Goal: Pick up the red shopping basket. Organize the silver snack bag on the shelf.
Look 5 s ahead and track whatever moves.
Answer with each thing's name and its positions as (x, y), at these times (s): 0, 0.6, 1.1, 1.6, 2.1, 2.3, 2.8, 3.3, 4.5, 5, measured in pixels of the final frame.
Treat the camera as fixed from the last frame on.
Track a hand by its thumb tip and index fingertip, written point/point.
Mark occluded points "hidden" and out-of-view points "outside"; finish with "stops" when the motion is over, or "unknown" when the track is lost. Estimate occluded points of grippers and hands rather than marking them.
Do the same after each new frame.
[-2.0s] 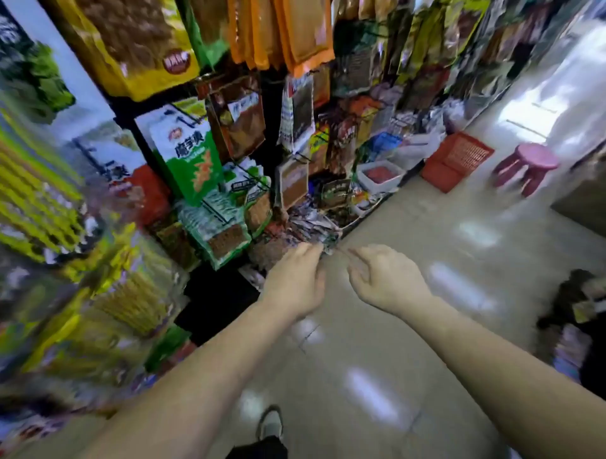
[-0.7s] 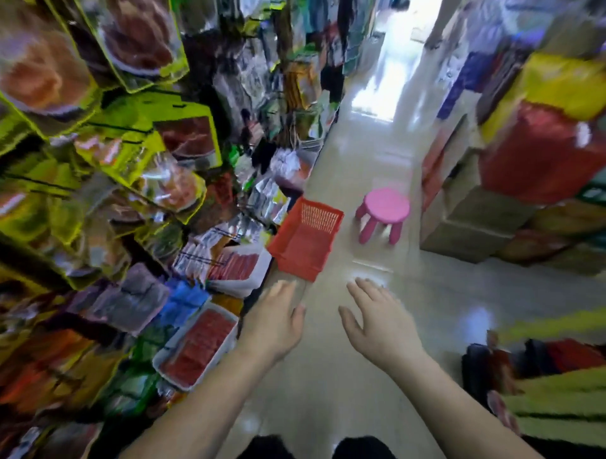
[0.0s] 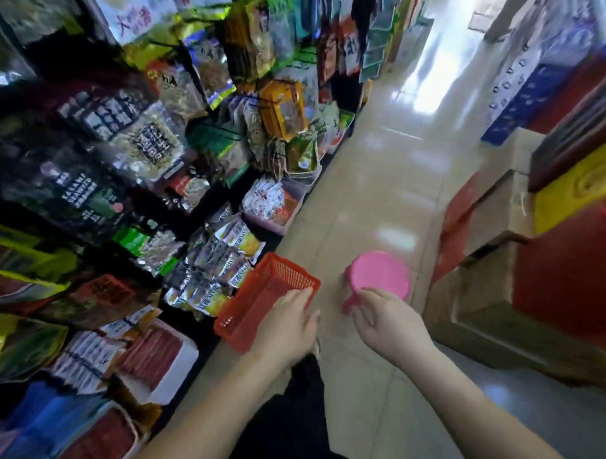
silver and yellow snack bag: hidden (212, 298) (212, 298) (212, 298) (212, 298) (212, 298) (212, 298) (212, 298) (213, 299) (222, 278)
left hand: (316, 309)/(308, 285) (368, 193)/(359, 189) (355, 172)/(342, 173) (295, 179)/(290, 182) (291, 184)/(276, 185) (275, 214)/(266, 220) (234, 279)/(233, 277) (247, 290)/(244, 290) (213, 309)/(215, 304) (220, 286)/(215, 288)
right hand: (358, 312)/(361, 307) (401, 186)/(397, 182) (378, 168)/(369, 168) (306, 161)/(300, 163) (298, 172)/(296, 177) (275, 193)/(270, 201) (239, 267)/(232, 269) (254, 275)/(251, 277) (204, 288)/(202, 290) (212, 269)/(213, 260)

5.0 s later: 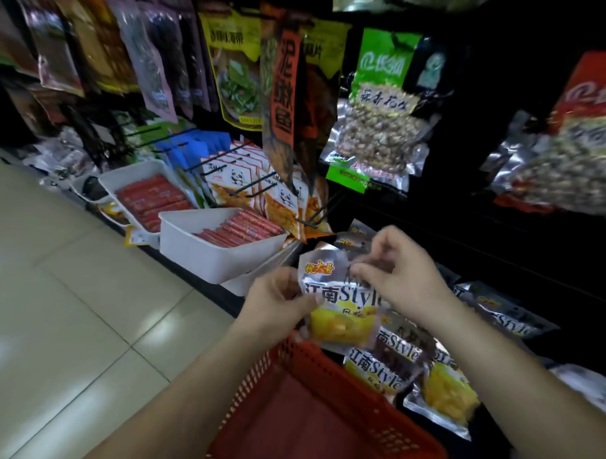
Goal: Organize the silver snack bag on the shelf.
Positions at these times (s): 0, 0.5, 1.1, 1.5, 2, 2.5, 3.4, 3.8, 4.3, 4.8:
silver and yellow snack bag: (339, 301) (358, 329) (367, 310) (375, 301) (374, 289) (361, 297) (389, 342) (380, 359) (368, 328) (386, 297)
left hand: (318, 295)/(313, 284) (328, 284)/(329, 286) (316, 294)/(315, 277) (341, 314)/(338, 271) (325, 315)/(322, 284) (341, 323)/(326, 273) (347, 318)/(337, 301) (357, 328)/(345, 286) (338, 305)/(319, 273) (337, 346)/(336, 301)
right hand: (353, 266)/(373, 258) (389, 314)/(387, 270) (407, 316)/(423, 278) (405, 330)/(410, 262) (391, 350)/(390, 273) (396, 365)/(385, 284) (409, 303)/(440, 241) (386, 336)/(391, 279) (383, 334)/(383, 298) (401, 350)/(400, 273)

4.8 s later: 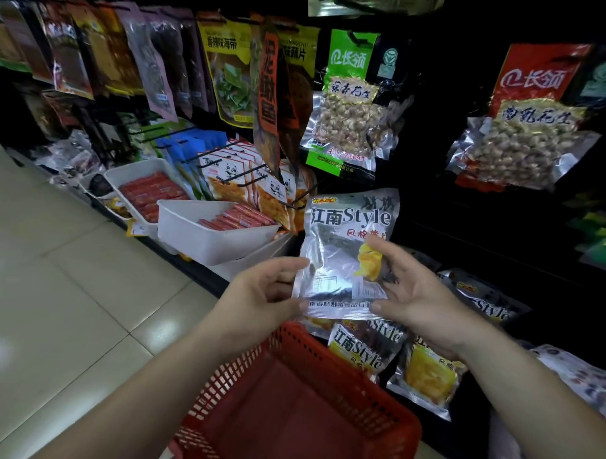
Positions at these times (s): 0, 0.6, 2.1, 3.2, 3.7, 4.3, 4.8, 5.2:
silver and yellow snack bag: (347, 256) (322, 277) (314, 325) (303, 318) stops
silver and yellow snack bag: hidden hidden (322, 289) (321, 297) (306, 272) (329, 285) (339, 282) (332, 279)
left hand: (307, 304)/(308, 266) (315, 306)/(311, 261) (311, 315)/(309, 311) (300, 307)/(301, 314) (308, 302)/(288, 311) (284, 312)/(298, 314) (290, 318)/(307, 311) (302, 295)/(304, 265)
right hand: (364, 309)/(363, 239) (339, 283)/(361, 220) (331, 303)/(333, 307) (335, 291)/(337, 269) (316, 256)/(314, 252) (347, 259)/(354, 258) (356, 262)/(367, 262) (345, 252)/(364, 254)

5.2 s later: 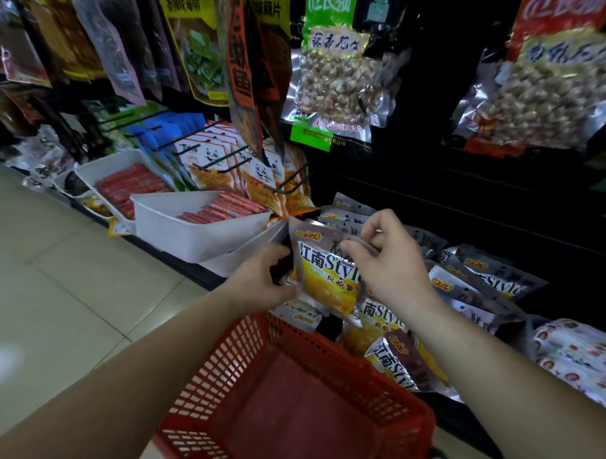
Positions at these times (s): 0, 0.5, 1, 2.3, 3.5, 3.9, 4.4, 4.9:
silver and yellow snack bag: (329, 270) (312, 287) (306, 279) (317, 256) (313, 280) (332, 270) (311, 257) (321, 274)
left hand: (299, 289)/(298, 255) (289, 268)/(271, 253) (281, 260)/(270, 232) (334, 317)/(348, 280) (292, 269)/(286, 252) (297, 300)/(296, 242) (296, 276)/(286, 233) (329, 320)/(358, 315)
right hand: (342, 239)/(364, 239) (338, 262)/(369, 238) (314, 270)/(323, 218) (317, 269)/(305, 227) (332, 264)/(331, 240) (356, 248)/(352, 217) (335, 308)/(329, 229) (331, 266)/(319, 238)

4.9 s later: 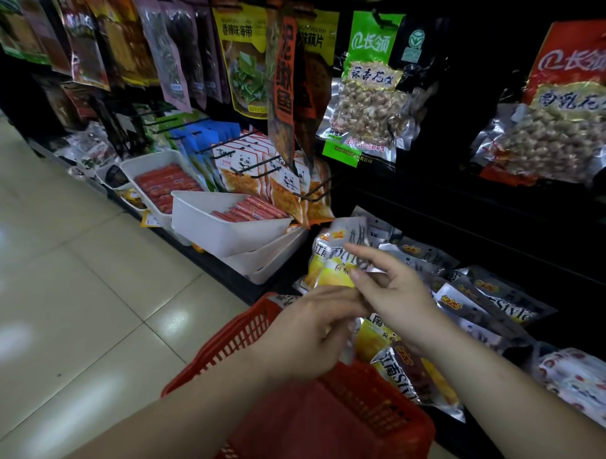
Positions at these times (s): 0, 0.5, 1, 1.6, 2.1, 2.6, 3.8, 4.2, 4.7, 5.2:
silver and yellow snack bag: (341, 274) (328, 292) (319, 265) (305, 297) (308, 302) stops
silver and yellow snack bag: hidden hidden hidden (326, 257) (330, 256) (324, 254) (336, 286) (356, 276) (349, 263) (349, 245)
left hand: (346, 316)/(372, 314) (308, 271)/(307, 261) (278, 254)/(285, 244) (296, 274)/(305, 273) (318, 271)/(325, 268) (312, 284)/(318, 285) (307, 258)/(310, 259) (329, 262)/(328, 236) (314, 267)/(316, 234) (326, 294)/(314, 237)
right hand: (350, 268)/(343, 242) (363, 266)/(380, 250) (333, 236)/(329, 240) (307, 298)/(303, 296) (346, 252)/(354, 241) (341, 246)/(339, 247) (357, 283)/(359, 246) (366, 267)/(372, 234) (363, 278)/(379, 220) (364, 309)/(369, 228)

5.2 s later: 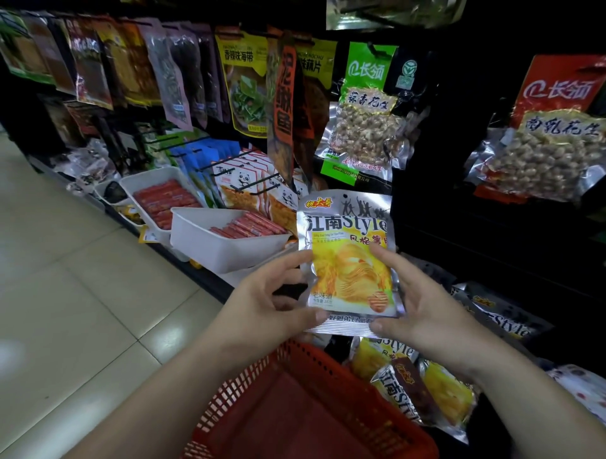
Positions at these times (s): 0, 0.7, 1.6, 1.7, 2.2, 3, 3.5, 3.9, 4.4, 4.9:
silver and yellow snack bag: (348, 263) (368, 288) (359, 271) (349, 268) (336, 282) (333, 264) (310, 309) (318, 303) stops
silver and yellow snack bag: hidden hidden hidden hidden hidden hidden (342, 273) (342, 273) (344, 275) (326, 271)
left hand: (327, 312)/(314, 254) (366, 323)/(376, 302) (332, 314)/(321, 265) (327, 310)/(315, 263) (339, 301)/(331, 270) (292, 293)/(286, 266) (295, 293)/(292, 265) (303, 274)/(314, 274) (303, 271)/(313, 263) (306, 264)/(297, 257)
right hand: (364, 327)/(368, 246) (378, 280)/(380, 242) (359, 313)/(379, 237) (358, 327)/(368, 245) (338, 333)/(330, 269) (336, 257)/(360, 250) (309, 317)/(315, 302) (342, 270)/(342, 272) (358, 255)/(356, 251) (351, 258)/(346, 254)

